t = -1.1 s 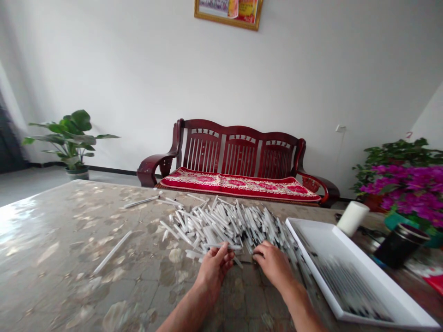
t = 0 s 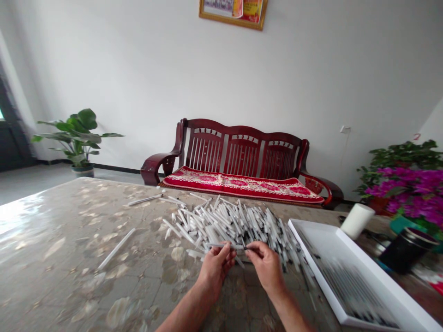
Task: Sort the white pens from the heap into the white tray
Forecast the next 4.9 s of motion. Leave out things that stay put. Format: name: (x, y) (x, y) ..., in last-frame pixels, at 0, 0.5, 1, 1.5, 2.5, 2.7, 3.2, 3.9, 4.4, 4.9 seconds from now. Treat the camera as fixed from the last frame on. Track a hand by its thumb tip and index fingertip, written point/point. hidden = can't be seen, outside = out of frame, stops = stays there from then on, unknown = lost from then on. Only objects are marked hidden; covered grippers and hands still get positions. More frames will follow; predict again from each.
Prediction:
white pen: (226, 246) (227, 247) (228, 249) (228, 248) (228, 246) (231, 248) (242, 269) (222, 239) (222, 240) (227, 241)
left hand: (230, 243)/(229, 246) (235, 243)/(232, 247) (236, 245)/(232, 249) (236, 243)/(233, 249) (237, 244)/(234, 250) (241, 247)/(237, 249) (247, 259)/(244, 271) (230, 236)/(224, 238) stops
right hand: (246, 250)/(245, 249) (245, 250)/(245, 250) (248, 246)/(247, 262) (246, 248)/(244, 255) (245, 245)/(244, 259) (250, 241)/(249, 257) (258, 237)/(254, 250) (260, 244)/(250, 239) (258, 247)/(256, 247) (250, 247)/(246, 247)

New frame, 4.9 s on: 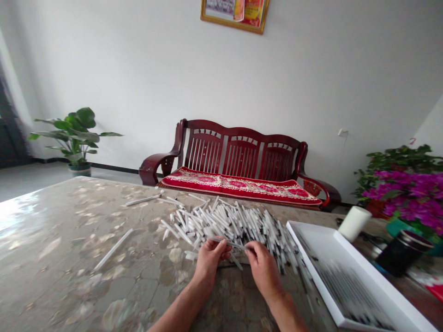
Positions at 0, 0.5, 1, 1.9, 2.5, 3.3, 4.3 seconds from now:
white pen: (226, 243) (229, 245) (231, 246) (315, 230) hidden hidden hidden
left hand: (230, 240)/(224, 241) (233, 243)/(228, 245) (233, 243)/(229, 247) (248, 265)/(242, 268) (243, 259)/(239, 264) (224, 247)/(225, 249) (225, 240)/(220, 241)
right hand: (248, 249)/(244, 249) (244, 250)/(244, 253) (239, 252)/(238, 244) (307, 218)/(308, 228) (306, 235)/(305, 240) (232, 244)/(232, 244) (247, 248)/(248, 249)

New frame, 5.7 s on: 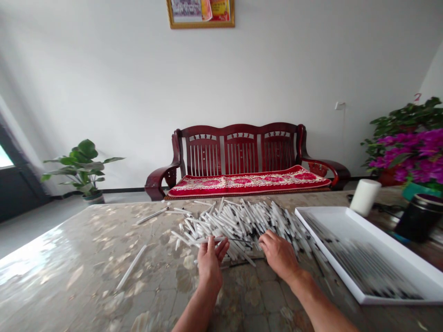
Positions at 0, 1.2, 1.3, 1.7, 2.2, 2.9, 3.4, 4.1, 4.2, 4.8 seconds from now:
white pen: (213, 241) (229, 244) (234, 247) (229, 244) (228, 243) (228, 243) (228, 243) (230, 244) stops
left hand: (212, 238)/(213, 240) (234, 238)/(231, 245) (240, 241)/(237, 249) (237, 242)/(235, 246) (236, 240)/(233, 242) (236, 240)/(234, 242) (236, 241)/(234, 242) (240, 240)/(236, 243) (240, 240)/(236, 244) (243, 244)/(239, 246)
right hand: (263, 242)/(261, 246) (252, 248)/(252, 253) (246, 250)/(251, 256) (264, 237)/(265, 240) (279, 240)/(272, 240) (263, 243)/(261, 243) (270, 242)/(263, 242) (248, 243)/(250, 242) (247, 243)/(250, 242) (252, 240)/(253, 252)

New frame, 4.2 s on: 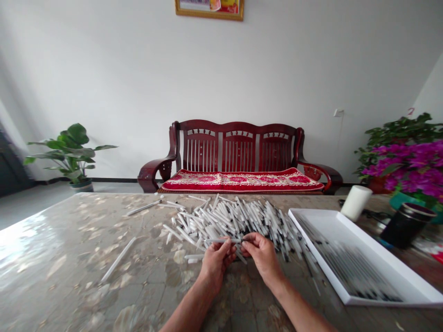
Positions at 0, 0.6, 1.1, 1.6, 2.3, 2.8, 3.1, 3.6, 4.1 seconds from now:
left hand: (233, 238)/(229, 241) (236, 241)/(231, 243) (238, 243)/(235, 247) (238, 242)/(234, 247) (238, 242)/(234, 249) (237, 242)/(234, 249) (238, 244)/(233, 247) (233, 237)/(228, 242) (228, 234)/(223, 240)
right hand: (240, 241)/(243, 240) (245, 238)/(245, 250) (246, 239)/(248, 255) (245, 238)/(245, 252) (243, 241)/(245, 255) (241, 243)/(247, 258) (242, 238)/(243, 259) (272, 233)/(269, 235) (266, 243)/(264, 242)

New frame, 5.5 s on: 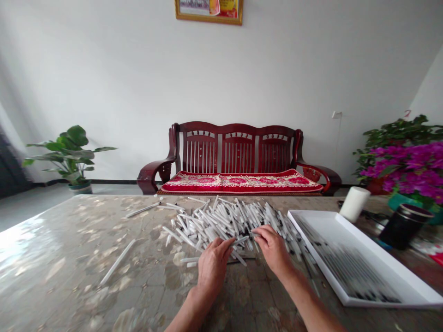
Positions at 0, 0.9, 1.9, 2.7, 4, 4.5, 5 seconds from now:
white pen: (239, 240) (238, 247) (256, 235) hidden hidden hidden hidden
white pen: hidden hidden hidden hidden (230, 250) (221, 246) (213, 246)
left hand: (230, 247)/(236, 241) (232, 252)/(238, 251) (243, 263)/(245, 258) (242, 265)/(246, 262) (237, 245)/(238, 247) (223, 237)/(223, 242) (209, 236)/(209, 240)
right hand: (257, 236)/(250, 233) (251, 249)/(245, 250) (255, 232)/(255, 232) unknown

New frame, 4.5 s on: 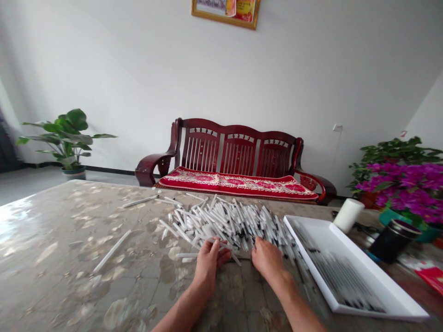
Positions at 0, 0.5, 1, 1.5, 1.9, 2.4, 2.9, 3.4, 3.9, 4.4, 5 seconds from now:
white pen: (218, 244) (209, 244) (210, 243) (209, 244) (231, 252) (223, 245) (223, 246) (223, 245) (222, 245) (224, 246) (225, 246)
left hand: (221, 236)/(219, 241) (207, 234)/(206, 237) (206, 234)/(206, 237) (213, 231)/(210, 237) (234, 246)/(232, 252) (227, 243)/(226, 244) (229, 243)/(227, 244) (227, 243)/(226, 244) (228, 242)/(226, 244) (229, 243)/(226, 244) (232, 244)/(228, 246)
right hand: (258, 249)/(257, 247) (254, 251)/(252, 255) (252, 256)/(249, 262) (252, 254)/(249, 260) (242, 254)/(246, 258) (271, 242)/(266, 241) (259, 246)/(255, 245) (261, 246)/(254, 247) (255, 246)/(248, 245) (241, 247)/(241, 246) (244, 244)/(242, 254)

